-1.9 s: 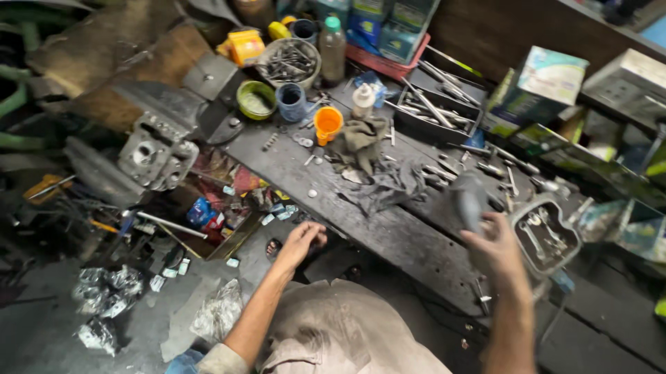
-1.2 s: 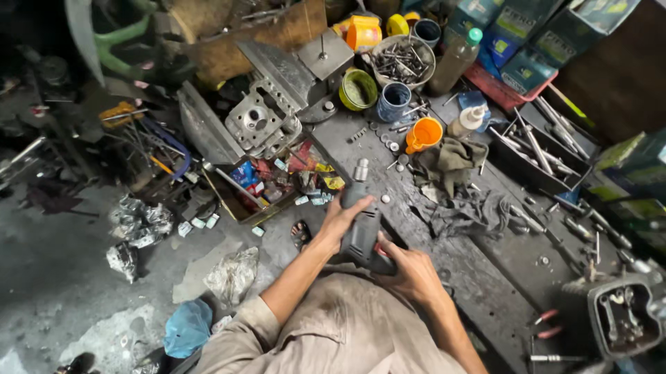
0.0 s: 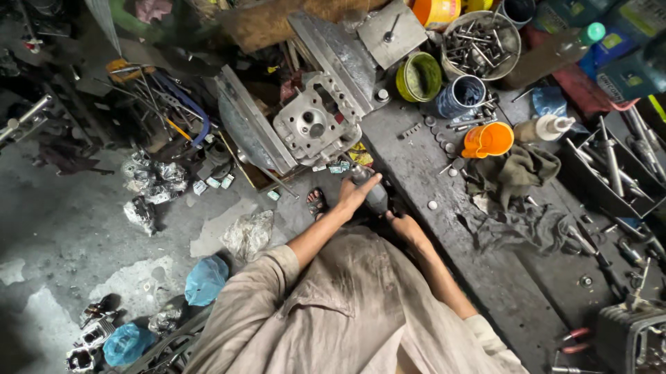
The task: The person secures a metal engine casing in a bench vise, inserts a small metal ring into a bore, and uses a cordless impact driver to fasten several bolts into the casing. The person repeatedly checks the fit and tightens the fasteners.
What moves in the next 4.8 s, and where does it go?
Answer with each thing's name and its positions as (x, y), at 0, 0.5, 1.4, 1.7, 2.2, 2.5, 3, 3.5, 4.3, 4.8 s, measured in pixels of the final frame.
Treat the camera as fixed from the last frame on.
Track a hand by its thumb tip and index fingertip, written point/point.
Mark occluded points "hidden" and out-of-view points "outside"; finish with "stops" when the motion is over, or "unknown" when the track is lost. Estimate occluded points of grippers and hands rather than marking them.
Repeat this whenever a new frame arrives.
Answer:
gray electric drill: (374, 193) (379, 195) (373, 198) (371, 198) (372, 203) (373, 200) (369, 194) (370, 192) (372, 194) (369, 176)
left hand: (379, 177)/(372, 173) (385, 177)/(379, 172) (375, 172)/(375, 176) (372, 171)/(372, 178) (373, 176)/(370, 177) (360, 164)/(362, 162) (349, 157)/(344, 145) (349, 158)/(344, 144) (373, 203)/(364, 176) (372, 184)/(365, 159)
right hand: (384, 210)/(390, 211) (388, 208)/(393, 194) (379, 212)/(378, 207) (380, 214)/(380, 207) (380, 217)/(380, 204) (383, 217)/(384, 210) (381, 213)/(389, 200) (386, 213)/(389, 201) (385, 210)/(390, 200) (384, 197)/(384, 191)

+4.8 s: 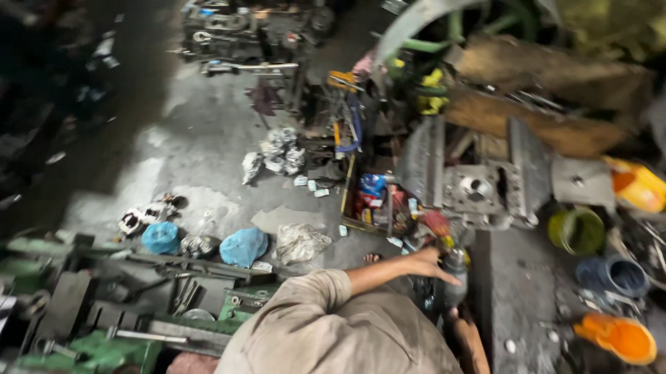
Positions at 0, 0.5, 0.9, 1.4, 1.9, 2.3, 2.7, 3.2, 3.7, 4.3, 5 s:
gray electric drill: (454, 278) (454, 271) (453, 280) (439, 307) (441, 307) (443, 310) (451, 317) (451, 302) (452, 306) (448, 309) (434, 305)
left hand: (458, 285)/(464, 261) (458, 279)/(458, 264) (458, 289)/(460, 266) (448, 294)/(445, 279) (446, 290)/(450, 279) (451, 290)/(451, 281) (459, 296)/(458, 285) (462, 281)/(461, 278) (463, 287)/(462, 283) (457, 290)/(458, 282) (447, 291)/(449, 281)
right hand: (451, 308)/(453, 304) (444, 283)/(444, 281) (447, 283)/(445, 282) (439, 324)/(439, 325) outside outside outside outside outside outside (425, 332)/(423, 333)

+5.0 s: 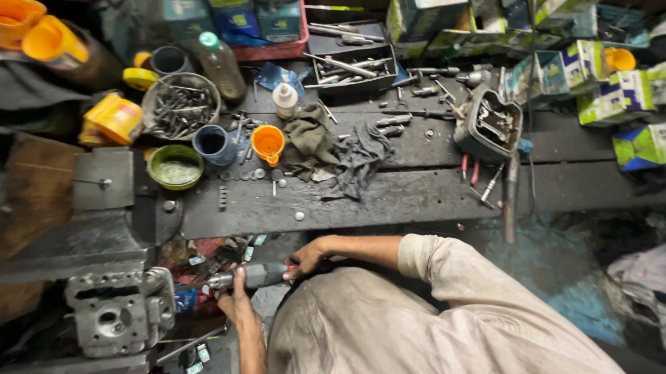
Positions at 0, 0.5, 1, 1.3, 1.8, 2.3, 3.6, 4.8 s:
gray electric drill: (260, 274) (263, 263) (249, 264) (249, 263) (252, 256) (255, 255) (257, 251) (252, 262)
left hand: (241, 271)/(233, 265) (241, 263)/(237, 260) (193, 269)/(192, 256) (197, 267)/(193, 259) (197, 269)/(191, 261) (196, 270)/(188, 265) (220, 277)/(229, 257) (191, 293)/(205, 265)
right hand: (286, 280)/(292, 271) (286, 270)/(288, 264) (283, 264)/(283, 263) (285, 261)/(287, 260) (282, 265)/(286, 267) (283, 262)/(288, 264) (287, 260)/(285, 262) (289, 264)/(290, 266)

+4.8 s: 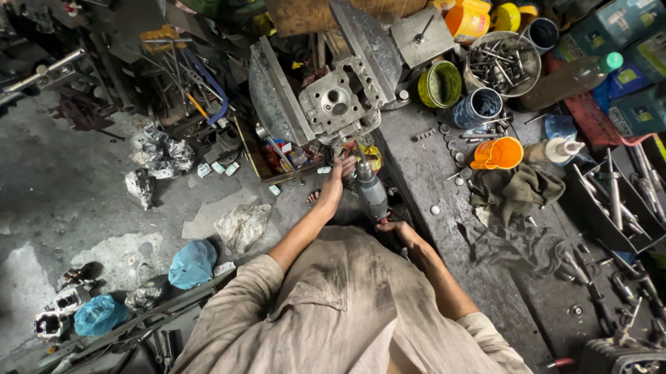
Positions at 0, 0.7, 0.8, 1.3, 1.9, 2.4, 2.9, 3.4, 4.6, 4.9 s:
left hand: (337, 155)/(356, 155) (356, 152)/(362, 142) (358, 151)/(363, 141) (359, 149)/(360, 141) (375, 184)/(369, 173) (377, 182)/(369, 172) (378, 184)/(372, 170) (380, 185)/(373, 172) (385, 183)/(376, 170) (386, 183)/(376, 169)
right hand: (378, 225)/(374, 226) (375, 222)/(371, 218) (375, 222)/(371, 220) (376, 221)/(370, 221) (377, 220)/(372, 221) (378, 217)/(375, 219) (380, 218)/(377, 223) (382, 210)/(385, 210) stops

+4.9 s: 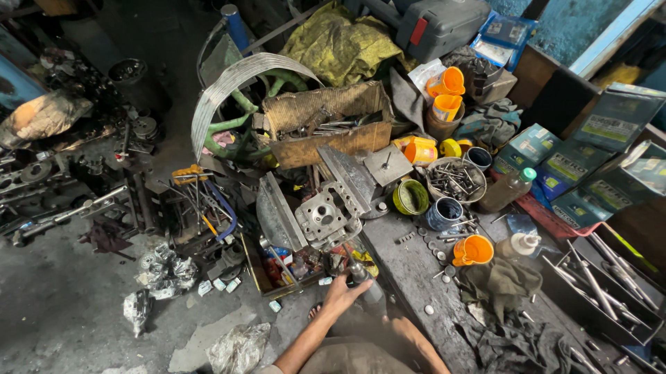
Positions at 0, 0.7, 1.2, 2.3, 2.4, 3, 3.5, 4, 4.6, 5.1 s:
gray electric drill: (370, 292) (371, 296) (371, 293) (371, 294) (372, 294) (366, 290) (355, 277) (349, 270) (359, 290) (359, 306)
left hand: (370, 283)/(362, 271) (370, 285)/(363, 274) (370, 285)/(362, 275) (369, 285)/(362, 273) (369, 285)/(361, 272) (362, 281)/(356, 267) (345, 266)/(339, 250) (335, 260)/(339, 254) (351, 281)/(345, 262) (354, 297)/(339, 283)
right hand: (378, 314)/(382, 311) (379, 313)/(382, 309) (382, 314)/(385, 308) (382, 317)/(384, 311) (382, 317)/(383, 311) (377, 316)/(377, 314) (367, 304)/(368, 306) (357, 291)/(361, 294) (369, 313)/(370, 312) (367, 330)/(375, 322)

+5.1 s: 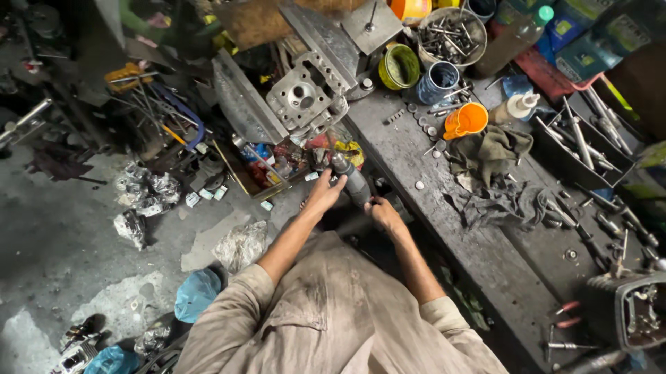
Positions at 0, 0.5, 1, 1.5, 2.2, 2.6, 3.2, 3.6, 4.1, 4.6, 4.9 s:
left hand: (349, 174)/(331, 163) (354, 172)/(345, 162) (350, 173)/(338, 158) (349, 172)/(333, 153) (348, 170)/(332, 150) (347, 172)/(332, 152) (343, 174)/(333, 156) (343, 177)/(329, 153) stops

